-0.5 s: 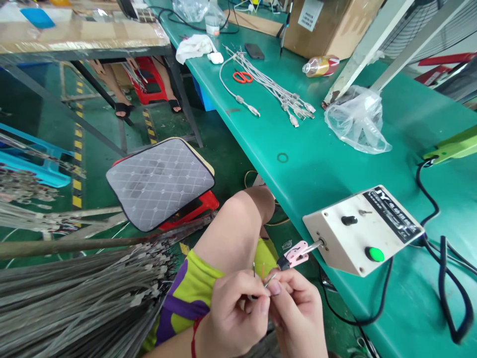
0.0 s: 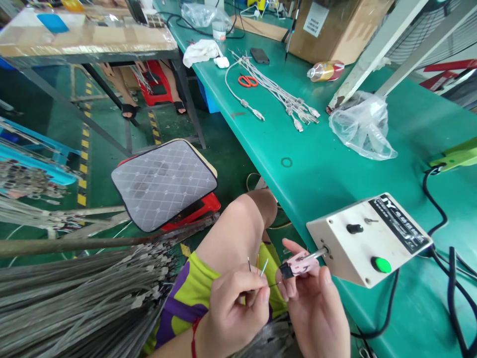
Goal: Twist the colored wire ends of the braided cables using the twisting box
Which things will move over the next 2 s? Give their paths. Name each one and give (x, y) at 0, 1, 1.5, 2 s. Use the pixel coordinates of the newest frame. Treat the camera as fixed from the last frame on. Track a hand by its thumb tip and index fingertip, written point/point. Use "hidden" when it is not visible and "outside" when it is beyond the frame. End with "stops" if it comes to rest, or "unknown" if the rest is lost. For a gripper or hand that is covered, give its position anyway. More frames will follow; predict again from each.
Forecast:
braided cable with colored wire ends: (256, 280) (261, 269) (255, 272) (254, 283)
left hand: (263, 283)/(269, 291) (268, 272)/(272, 274) (261, 276)/(264, 279) (262, 282)/(263, 285)

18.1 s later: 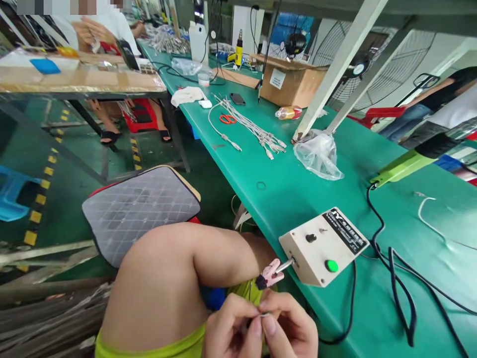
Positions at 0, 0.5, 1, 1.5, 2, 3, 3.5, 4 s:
braided cable with colored wire ends: hidden (252, 310) (249, 316) (240, 296) (242, 292) (246, 312) (249, 325) (250, 327)

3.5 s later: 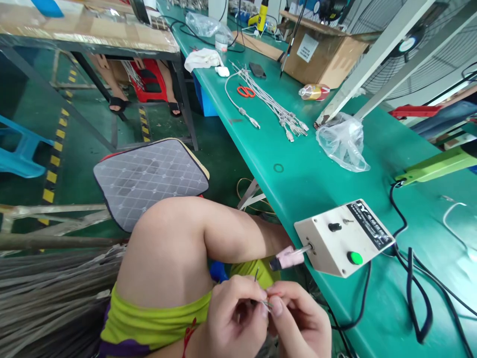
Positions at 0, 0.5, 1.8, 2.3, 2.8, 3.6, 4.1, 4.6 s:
braided cable with colored wire ends: (262, 301) (264, 304) (255, 271) (252, 272) (260, 299) (260, 297) (259, 292) (255, 284)
left hand: (260, 298)/(262, 303) (263, 294)/(267, 305) (255, 268)/(262, 276) (255, 270)/(258, 280) (255, 297)/(265, 303) (264, 291)/(265, 305) (256, 285)/(261, 295) (255, 279)/(261, 287)

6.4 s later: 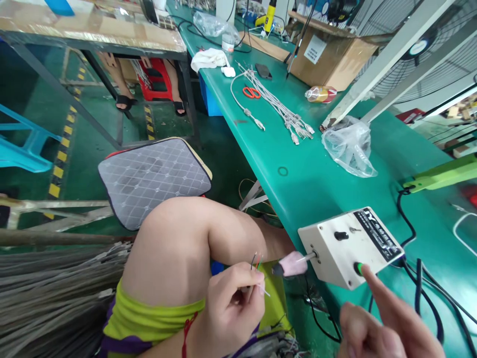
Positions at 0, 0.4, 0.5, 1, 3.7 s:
braided cable with colored wire ends: (255, 282) (266, 309) (267, 308) (257, 287) (258, 281)
left hand: (256, 281)/(265, 287) (265, 305)/(275, 316) (265, 317)/(274, 317) (262, 285)/(266, 295) (260, 281)/(267, 290)

